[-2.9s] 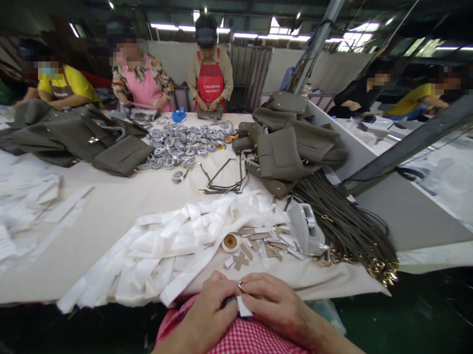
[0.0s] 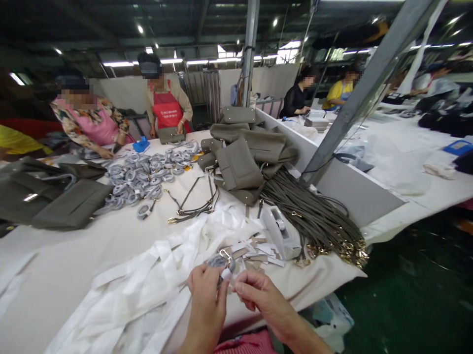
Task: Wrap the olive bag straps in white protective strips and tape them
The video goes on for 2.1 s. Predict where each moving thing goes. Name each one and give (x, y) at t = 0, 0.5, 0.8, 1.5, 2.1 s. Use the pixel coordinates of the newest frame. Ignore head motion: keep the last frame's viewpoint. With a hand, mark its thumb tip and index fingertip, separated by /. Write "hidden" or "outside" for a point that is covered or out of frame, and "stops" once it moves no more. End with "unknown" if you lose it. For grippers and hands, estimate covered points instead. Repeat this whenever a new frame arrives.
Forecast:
coiled strap in white wrap: (220, 265) (220, 267) (209, 270) (225, 273) (240, 306)
piece of clear tape: (232, 282) (223, 283) (216, 293) hidden hidden
left hand: (224, 280)/(226, 276) (219, 286)/(225, 279) (211, 277)/(215, 289) (223, 286)/(228, 277) (232, 319)/(228, 290)
right hand: (235, 284)/(239, 295) (223, 279)/(231, 297) (218, 291)/(221, 304) (220, 285)/(225, 279) (247, 319)/(250, 340)

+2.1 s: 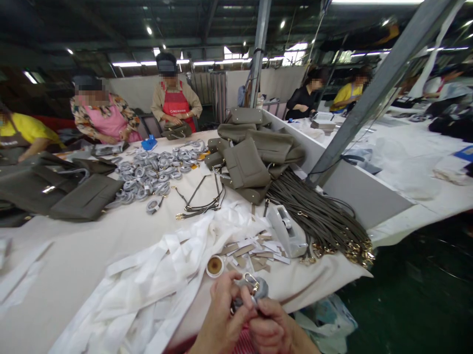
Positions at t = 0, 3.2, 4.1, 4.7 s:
coiled strap in white wrap: (251, 292) (165, 196) (147, 203) (147, 210)
left hand: (244, 304)/(240, 278) (135, 249)/(132, 245) (147, 205)/(148, 200) (145, 211)/(148, 207)
right hand: (259, 303)/(262, 323) (169, 198)/(168, 199) (144, 204)/(143, 203) (147, 197)/(145, 207)

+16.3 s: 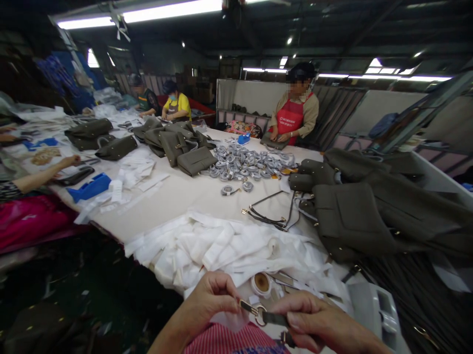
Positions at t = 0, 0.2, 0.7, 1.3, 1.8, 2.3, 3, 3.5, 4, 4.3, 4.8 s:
olive strap with gold clasps: (273, 318) (274, 316) (256, 308) (261, 328) (265, 310) (269, 303) (271, 294) (276, 298) (280, 302) (279, 286) (253, 165)
white protective sleeve: (234, 319) (236, 321) (237, 333) outside (226, 328) (244, 341) outside (230, 339) (241, 316) (244, 308) (101, 322)
left hand: (241, 309)/(240, 304) (243, 315)/(247, 305) (249, 321)/(259, 319) (230, 343)/(231, 329) (234, 330)/(237, 337) (250, 342)/outside (243, 334)/(245, 305) unknown
right hand: (289, 318)/(266, 325) (284, 311)/(269, 320) (266, 302)/(267, 314) (272, 330)/(265, 329) (275, 313)/(279, 322) (278, 302)/(271, 306) (279, 301)/(275, 309) unknown

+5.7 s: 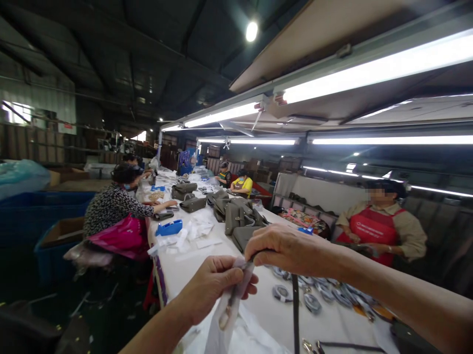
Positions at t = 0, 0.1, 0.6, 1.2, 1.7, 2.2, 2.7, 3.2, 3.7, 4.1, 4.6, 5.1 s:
olive strap with gold clasps: (294, 285) (301, 291) (305, 306) (291, 331) (284, 274) (313, 301) (308, 334) (286, 248) (256, 240) (256, 216) (237, 236) (245, 250)
white protective sleeve: (225, 317) (226, 322) (241, 323) (246, 328) (223, 337) (240, 311) (239, 344) (152, 337) (198, 318) (142, 346) (158, 315) (210, 311)
left hand: (250, 272)/(255, 276) (252, 273)/(257, 278) (260, 282)/(263, 288) (250, 334)/(249, 348) (253, 301)/(254, 332) (252, 303)/(244, 330) (258, 291)/(268, 311) (212, 272)/(218, 286) (225, 239)/(225, 255) (205, 240)/(209, 254) (203, 242)/(198, 259) (236, 250)/(235, 270)
right hand: (253, 260)/(247, 269) (254, 262)/(248, 274) (269, 272)/(266, 281) (297, 319)/(300, 351) (281, 285)/(278, 291) (274, 289)/(271, 299) (265, 296)/(265, 306) (290, 239)/(307, 255) (240, 239)/(259, 242) (260, 210)/(279, 216) (261, 230)/(278, 238) (254, 251)/(265, 253)

